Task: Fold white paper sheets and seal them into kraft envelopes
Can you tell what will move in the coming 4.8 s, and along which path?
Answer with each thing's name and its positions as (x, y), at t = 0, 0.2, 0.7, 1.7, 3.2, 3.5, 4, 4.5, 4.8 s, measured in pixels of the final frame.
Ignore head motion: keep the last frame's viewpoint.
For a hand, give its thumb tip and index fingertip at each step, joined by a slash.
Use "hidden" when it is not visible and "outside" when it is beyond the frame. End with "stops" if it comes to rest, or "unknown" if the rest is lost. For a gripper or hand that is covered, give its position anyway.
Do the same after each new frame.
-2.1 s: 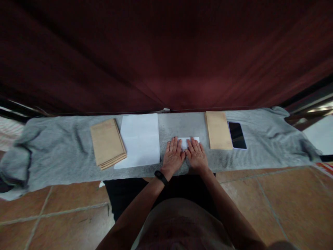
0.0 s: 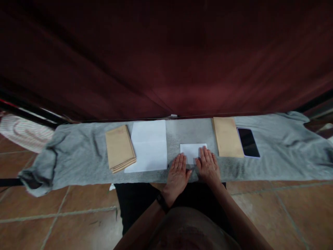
kraft envelope: (119, 147) (119, 147) (119, 147) (119, 147) (119, 147) (119, 147) (117, 146) (114, 144) (107, 132)
left hand: (190, 171)/(185, 158) (189, 172)/(185, 159) (194, 174)/(190, 160) (193, 164)/(191, 153) (152, 156)/(147, 145) (115, 158)/(102, 155) (117, 159)/(106, 160) (112, 158)/(103, 158) (105, 151)/(104, 151)
right hand: (197, 161)/(200, 149) (197, 161)/(201, 149) (197, 161)/(201, 149) (196, 160)/(198, 149) (192, 160)/(193, 150) stops

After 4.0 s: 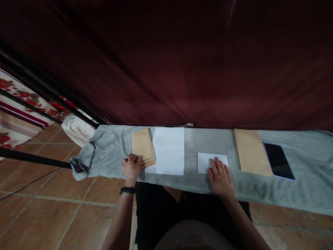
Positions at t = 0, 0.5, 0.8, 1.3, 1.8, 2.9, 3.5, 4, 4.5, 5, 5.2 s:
kraft envelope: (142, 146) (139, 144) (138, 132) (168, 148) (171, 148) (172, 148) (173, 148) (176, 159) (175, 162) (179, 163) (179, 165)
left hand: (141, 157)/(132, 157) (137, 156)/(130, 155) (135, 148)/(134, 148) (181, 161)/(176, 159) (190, 168)/(188, 168) (180, 151)/(177, 141) (176, 153)/(181, 139) (178, 147)/(176, 148) (181, 153)/(182, 153) (185, 157)/(187, 152) (191, 175)/(191, 155)
right hand: (211, 171)/(212, 160) (211, 172)/(212, 160) (211, 172)/(212, 161) (211, 172)/(212, 160) (211, 171)/(211, 160) (211, 171)/(211, 160) (210, 171)/(211, 159) (211, 170)/(212, 159) (211, 170)/(212, 159) (205, 169)/(204, 159) (208, 169)/(206, 159)

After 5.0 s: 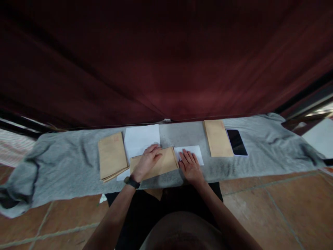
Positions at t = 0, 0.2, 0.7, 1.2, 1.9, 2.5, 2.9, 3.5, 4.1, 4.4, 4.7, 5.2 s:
kraft envelope: (154, 163) (154, 166) (153, 167) (154, 166) (158, 173) (163, 175) (165, 174) (171, 174) (173, 174) (172, 174) (173, 174) (173, 177)
left hand: (160, 156)/(162, 150) (168, 172)/(166, 153) (169, 175)/(165, 152) (169, 177)/(164, 152) (172, 184)/(170, 157) (174, 187)/(175, 162) (174, 185)/(177, 163) (174, 185)/(171, 162) (148, 163)/(149, 165) (147, 163)/(147, 165) (148, 160)/(149, 162) (169, 187)/(169, 164)
right hand: (181, 163)/(180, 154) (183, 163)/(181, 154) (175, 163)/(173, 157) (175, 158)/(172, 159) (179, 168)/(178, 167) (180, 175)/(178, 175) (183, 174)/(181, 174) (185, 179)/(182, 177) (189, 181)/(185, 176) (189, 177)/(184, 176) (188, 176)/(183, 175) (188, 175)/(183, 173)

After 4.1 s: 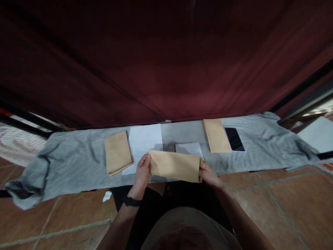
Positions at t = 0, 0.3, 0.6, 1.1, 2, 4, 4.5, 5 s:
kraft envelope: (175, 165) (173, 165) (174, 165) (174, 167) (177, 166) (182, 176) (180, 174) (170, 167)
left hand: (152, 156)/(152, 159) (150, 156)/(151, 159) (152, 153)/(152, 156) (171, 179)/(171, 157) (172, 176)/(173, 155) (169, 180)/(181, 164) (170, 180)/(179, 162) (169, 176)/(175, 156)
right hand: (189, 172)/(185, 169) (190, 168)/(185, 167) (188, 166)/(184, 167) (188, 166)/(184, 165) (202, 162)/(196, 162) unknown

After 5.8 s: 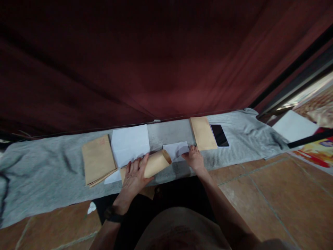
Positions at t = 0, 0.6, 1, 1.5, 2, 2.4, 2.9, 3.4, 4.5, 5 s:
folded white paper: (176, 152) (176, 152) (185, 146) (182, 157) (181, 158) (177, 160) (175, 155) (176, 155) (183, 159) hidden
kraft envelope: (147, 167) (146, 166) (146, 166) (145, 167) (145, 167) (149, 166) (154, 166) (154, 165) (164, 151) (165, 149)
left hand: (151, 174)/(147, 155) (150, 173)/(146, 155) (151, 174)/(146, 155) (151, 175)/(145, 155) (152, 175)/(146, 155) (155, 175)/(151, 155) (160, 176)/(156, 155) (160, 174)/(157, 154) (168, 160)/(166, 158) (168, 159)/(167, 158)
right hand: (184, 155)/(189, 150) (186, 153)/(188, 154) (195, 150)/(194, 150) (192, 155)/(188, 155) (190, 157)/(193, 163) (183, 159)/(183, 165) (175, 162)/(174, 169) (176, 161)/(173, 161) (182, 155)/(180, 157) (181, 157)/(183, 159)

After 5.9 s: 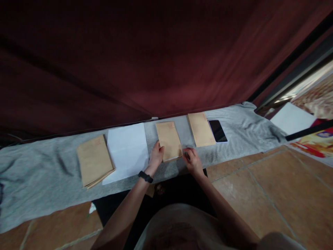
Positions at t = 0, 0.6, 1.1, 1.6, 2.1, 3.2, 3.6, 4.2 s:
left hand: (165, 148)/(163, 142) (168, 161)/(170, 154) (166, 162)/(171, 155) (166, 163)/(171, 157) (169, 150)/(171, 143) (175, 139)/(177, 131) (178, 149)/(180, 141) (175, 164)/(176, 155)
right hand: (184, 156)/(183, 151) (181, 156)/(179, 151) (179, 157)/(176, 153) (179, 157)/(176, 152) (180, 157)/(176, 151) (179, 156)/(176, 151) (180, 157)/(177, 153) (181, 157)/(178, 154)

